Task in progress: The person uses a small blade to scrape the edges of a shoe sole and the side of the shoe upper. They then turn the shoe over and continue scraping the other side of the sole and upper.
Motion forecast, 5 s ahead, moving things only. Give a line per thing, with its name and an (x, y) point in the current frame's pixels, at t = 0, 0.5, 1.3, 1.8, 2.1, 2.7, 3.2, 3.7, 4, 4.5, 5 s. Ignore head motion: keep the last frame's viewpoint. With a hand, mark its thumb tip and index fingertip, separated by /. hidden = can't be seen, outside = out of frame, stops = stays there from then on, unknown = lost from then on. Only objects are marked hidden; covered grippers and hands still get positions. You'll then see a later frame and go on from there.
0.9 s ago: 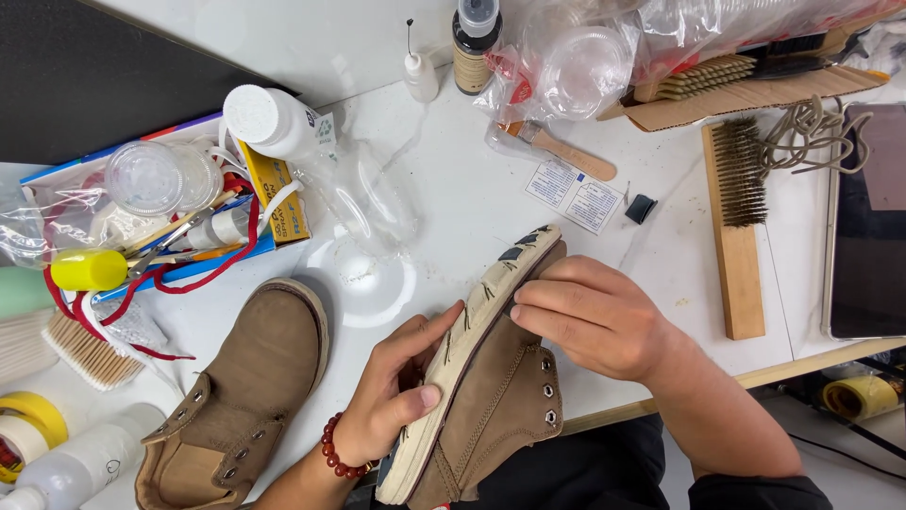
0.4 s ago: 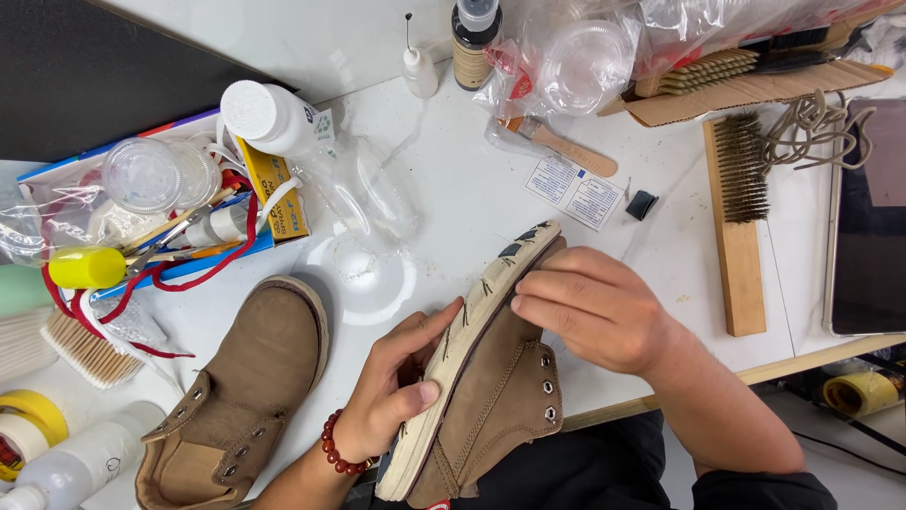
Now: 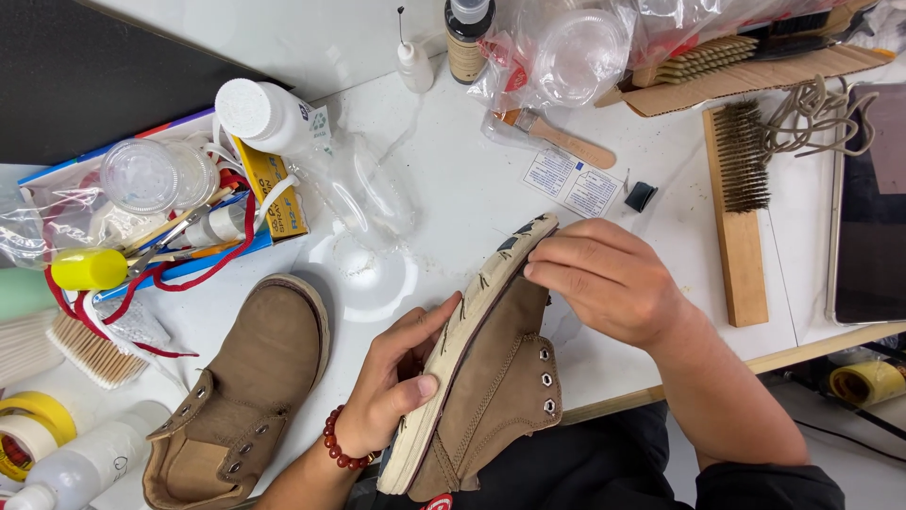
brown suede shoe with cream sole: (477, 366) (491, 360) (436, 431) (433, 412) (438, 396) (446, 383) (450, 383) (450, 391) (449, 387) stops
small dark scraping blade: hidden (555, 220) (459, 370) (451, 355) (461, 353) (468, 319) (473, 312) (474, 318) (480, 314) (474, 324) (468, 330)
left hand: (426, 386)/(456, 299) (439, 393)/(451, 289) (398, 426)/(435, 295) (404, 413)/(435, 292) (417, 397)/(440, 285) (424, 374)/(445, 280) stops
right hand: (542, 275)/(532, 266) (567, 227)/(559, 220) (478, 351)/(461, 358) (467, 392)/(445, 387) (472, 389)/(456, 382) (475, 363)/(460, 351) (476, 358)/(465, 347) (471, 355)/(465, 347) (472, 360)/(468, 347) (465, 368)/(462, 359) (462, 372)/(456, 362)

